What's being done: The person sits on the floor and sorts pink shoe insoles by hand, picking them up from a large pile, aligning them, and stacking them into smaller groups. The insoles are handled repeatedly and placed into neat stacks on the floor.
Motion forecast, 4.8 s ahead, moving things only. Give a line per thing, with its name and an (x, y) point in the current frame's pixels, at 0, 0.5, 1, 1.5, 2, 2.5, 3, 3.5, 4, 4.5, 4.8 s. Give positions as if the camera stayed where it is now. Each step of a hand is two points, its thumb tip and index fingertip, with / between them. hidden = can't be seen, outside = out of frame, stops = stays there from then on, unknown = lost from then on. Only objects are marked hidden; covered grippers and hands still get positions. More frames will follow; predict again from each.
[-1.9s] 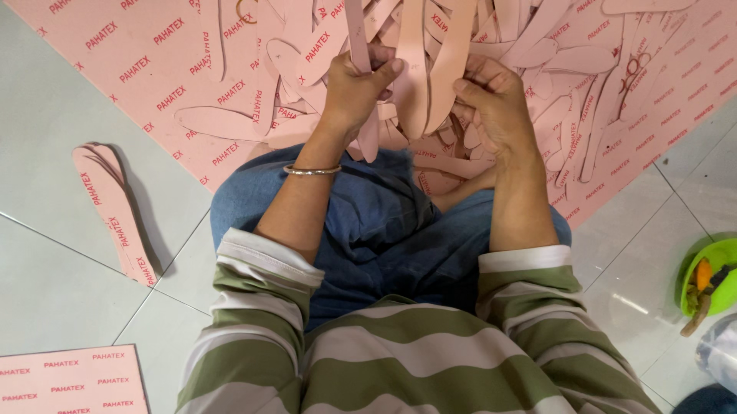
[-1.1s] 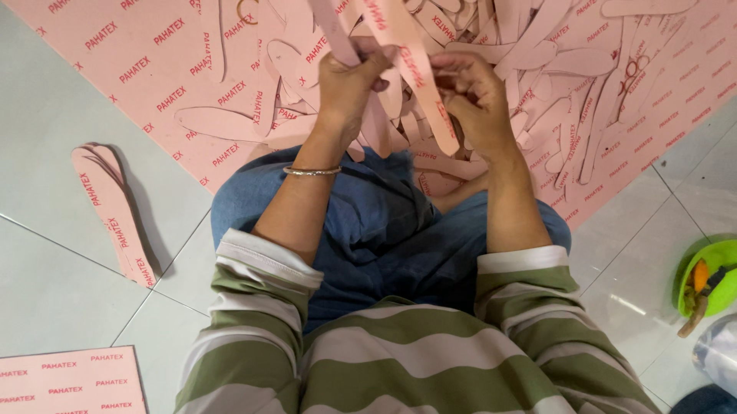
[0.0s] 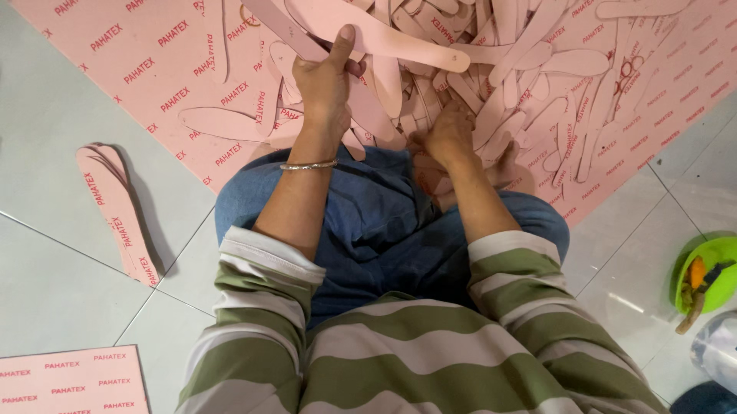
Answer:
stack of pink insoles: (328, 60) (313, 55) (278, 49) (254, 45) (336, 62) (326, 59) (299, 48) (301, 56) (380, 95) (390, 107) (389, 107)
pink insole with red lettering: (374, 37) (361, 22) (340, 14) (295, 18) (375, 40) (370, 34) (344, 19) hidden hidden hidden hidden
handful of pink insoles: hidden (422, 97) (424, 63) (503, 73) (476, 40) (483, 38) (483, 38) hidden hidden hidden hidden
plain pink insole: hidden hidden hidden hidden hidden hidden hidden (456, 58) (424, 118) (409, 113) (410, 102)
left hand: (348, 27)/(345, 36) (331, 19)/(327, 24) (296, 7)/(301, 23) (264, 5)/(271, 15) (358, 35)/(356, 41) (349, 30)/(344, 31) (315, 20)/(302, 4) (261, 10)/outside (368, 27)/(419, 52) (400, 57)/(444, 69) (398, 54)/(434, 86)
right hand: (409, 138)/(452, 106) (409, 123)/(432, 93) (411, 107)/(415, 79) (510, 62)/(517, 42) (519, 68)/(526, 45) (522, 140)/(526, 122) (535, 123)/(538, 84) (459, 78)/(462, 54) (435, 83)/(442, 65) (411, 88)/(429, 86) (429, 74)/(436, 76)

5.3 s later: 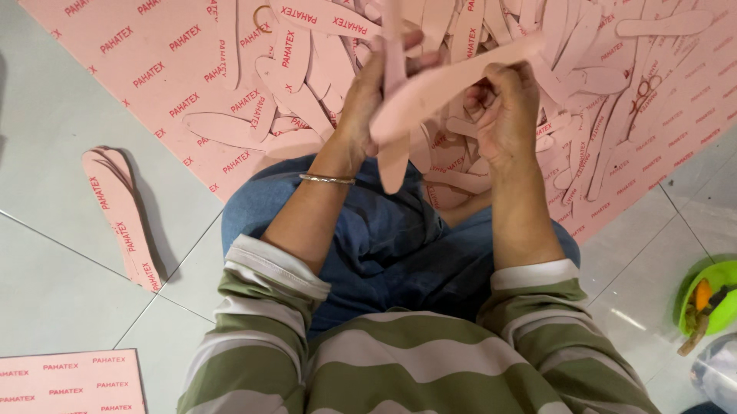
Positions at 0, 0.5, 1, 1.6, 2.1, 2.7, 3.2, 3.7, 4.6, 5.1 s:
stack of pink insoles: (394, 86) (425, 112) (455, 74) (421, 96) (310, 31) (154, 47) (239, 32) (264, 32) (254, 33) (254, 34)
handful of pink insoles: hidden hidden hidden hidden hidden (321, 57) (373, 45) hidden hidden hidden
handful of pink insoles: hidden hidden hidden hidden hidden hidden hidden hidden (392, 78) (414, 61)
left hand: (377, 40)/(425, 38) (432, 90)/(444, 111) (429, 81)/(438, 44) (450, 109)/(451, 105) (335, 8)/(325, 33) (164, 12)/(165, 25) outside/(243, 14) (269, 8)/(264, 18) (256, 7)/(251, 12) (253, 5)/(250, 5)
right hand: (495, 67)/(499, 65) (455, 95)/(513, 30) (458, 118)/(452, 115) (469, 104)/(469, 31) (385, 135)/(386, 91) (279, 117)/(269, 93) (382, 32)/(393, 33) (317, 130)/(346, 69) (316, 114)/(328, 63) (384, 104)/(377, 88)

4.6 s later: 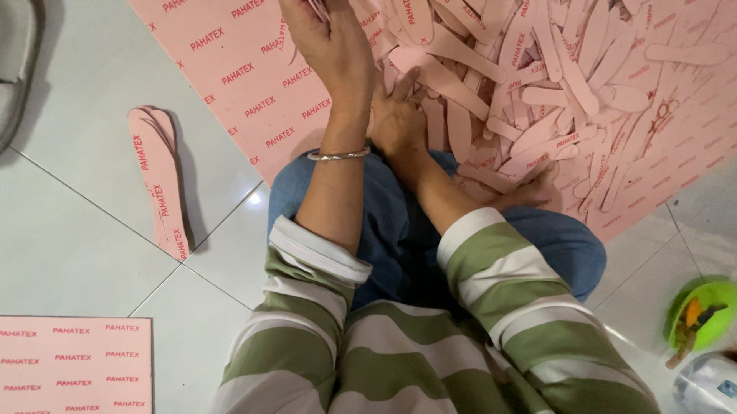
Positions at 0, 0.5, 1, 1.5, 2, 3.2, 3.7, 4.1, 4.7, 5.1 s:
stack of pink insoles: (320, 12) (322, 11) (324, 10) (335, 17) (362, 56) (407, 50) (425, 61) (421, 60) (431, 66) (456, 87)
handful of pink insoles: (435, 75) (460, 60) (496, 81) (569, 59) hidden hidden hidden hidden hidden hidden
thin bunch of plain pink insoles: hidden hidden hidden hidden hidden (491, 76) (498, 79) (494, 80) (481, 98) (511, 88)
left hand: outside outside outside outside outside/(347, 4) (451, 40)/(430, 26) (452, 54)/(451, 44) (455, 49)/(450, 33) (464, 62)/(462, 50) (455, 57)/(500, 49)
right hand: (353, 103)/(374, 53) (423, 100)/(417, 83) (501, 75)/(501, 22) (588, 98)/(577, 36) (454, 140)/(488, 95) (512, 108)/(508, 94) (518, 109)/(497, 115) (516, 108)/(495, 108) (485, 115)/(480, 105) (520, 101)/(511, 82)

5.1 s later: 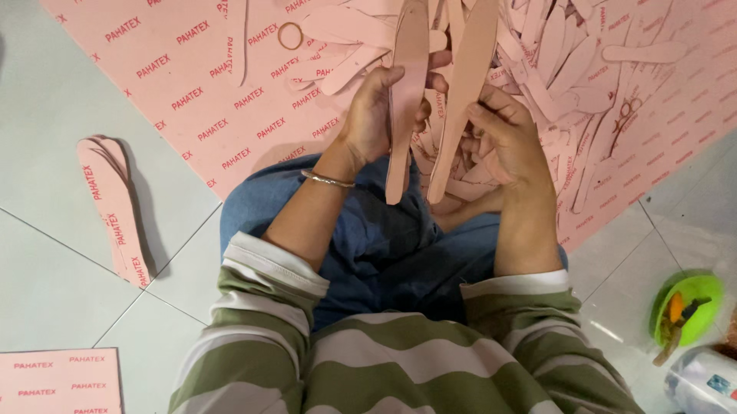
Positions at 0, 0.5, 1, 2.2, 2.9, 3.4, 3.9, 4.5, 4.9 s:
stack of pink insoles: (405, 98) (403, 85) (404, 82) (400, 100) (300, 62) (319, 59) (362, 57) (388, 74) (357, 68)
thin bunch of plain pink insoles: (464, 94) (449, 98) (450, 97) hidden hidden hidden hidden hidden hidden
bunch of printed pink insoles: hidden hidden hidden (475, 109) (475, 114) (438, 89) (518, 83) (480, 64) (477, 71)
small pink insole: hidden hidden hidden hidden hidden hidden (458, 157) (414, 135) (414, 100)
left hand: (399, 68)/(446, 57) (425, 82)/(433, 75) (417, 80)/(426, 76) (422, 86)/(421, 70) (298, 25)/(307, 54) (337, 30)/(341, 24) (400, 55)/(398, 44) (424, 91)/(416, 75) (399, 64)/(388, 56)
right hand: (474, 106)/(464, 88) (453, 110)/(451, 91) (459, 101)/(456, 97) (396, 128)/(404, 90) (420, 127)/(446, 100) (430, 130)/(426, 111) (501, 100)/(499, 82) (486, 90)/(485, 74) (491, 94)/(489, 76)

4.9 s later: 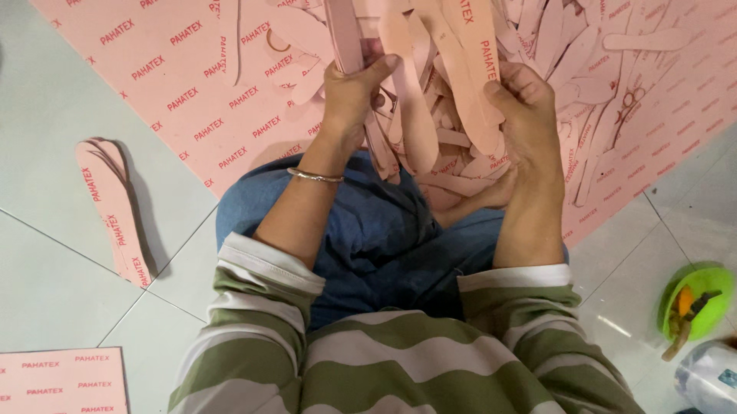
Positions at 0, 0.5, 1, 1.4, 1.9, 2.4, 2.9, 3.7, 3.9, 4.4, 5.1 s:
stack of pink insoles: (351, 63) (428, 126) (369, 63) (369, 64) (326, 56) (323, 56) (308, 52) (298, 48) (297, 47) (297, 48) (297, 42)
bunch of printed pink insoles: (474, 63) (465, 63) (444, 69) (430, 70) hidden hidden hidden hidden hidden hidden hidden
pink insole with red lettering: hidden hidden hidden hidden (462, 48) (475, 65) (463, 58) hidden hidden hidden hidden
handful of printed pink insoles: hidden hidden hidden hidden hidden hidden hidden (444, 51) (444, 51) (442, 49) (517, 57)
left hand: (394, 59)/(383, 50) (436, 138)/(452, 110) (410, 61)/(407, 55) (407, 61)/(404, 56) (355, 50)/(342, 28) (349, 49)/(341, 27) (336, 44)/(322, 19) (327, 42)/(310, 9) (327, 41)/(311, 7) stops
right hand: (488, 86)/(486, 68) (470, 78)/(464, 77) (448, 98)/(439, 90) (433, 105)/(427, 101) (430, 114)/(444, 81) (477, 66)/(472, 60) (438, 97)/(499, 70) (424, 109)/(474, 44) (430, 99)/(471, 28) (422, 70)/(454, 47) (519, 76)/(515, 55)

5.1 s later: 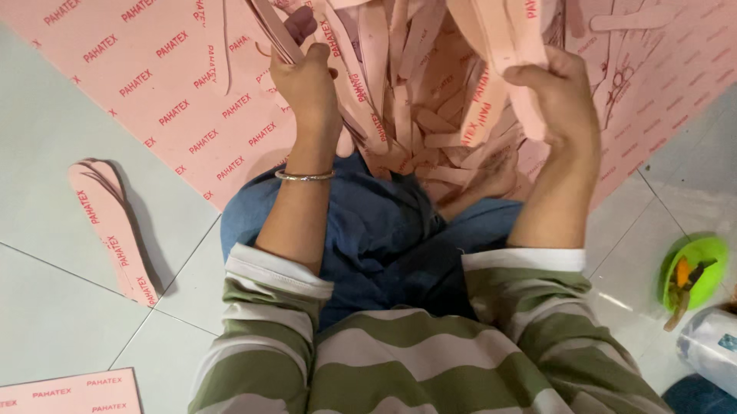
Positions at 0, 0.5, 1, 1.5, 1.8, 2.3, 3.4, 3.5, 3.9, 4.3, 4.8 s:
stack of pink insoles: (291, 52) (288, 52) (283, 53) (339, 57) (369, 67) (338, 60) (327, 33) (320, 35) (317, 34) (340, 40) (370, 70)
pink insole with red lettering: hidden hidden hidden (436, 68) (425, 75) (391, 65) (372, 13) (365, 14) (364, 17) (377, 6) hidden
pink insole with red lettering: hidden hidden hidden hidden (443, 74) (449, 74) (472, 48) (467, 49) (464, 50) (453, 50) (399, 140)
plain pink insole: hidden hidden hidden (463, 107) (453, 114) (466, 119) (487, 72) (490, 55) (494, 50) (491, 44) (475, 43)
left hand: (319, 45)/(305, 12) (312, 40)/(293, 10) (309, 43)/(293, 11) (374, 52)/(364, 32) (408, 73)/(401, 59) (372, 54)/(365, 44) (347, 34)/(343, 19) (343, 32)/(341, 14) (341, 35)/(343, 22) (376, 37)/(360, 31) (382, 51)/(386, 58)
right hand: (510, 70)/(505, 50) (517, 100)/(528, 81) (413, 132)/(441, 103) (452, 102)/(449, 89) (437, 114)/(431, 91) (451, 101)/(448, 89) (480, 78)/(474, 64) (480, 76)/(476, 62) (480, 74)/(479, 55) (467, 69)/(481, 48) (458, 66)/(453, 54)

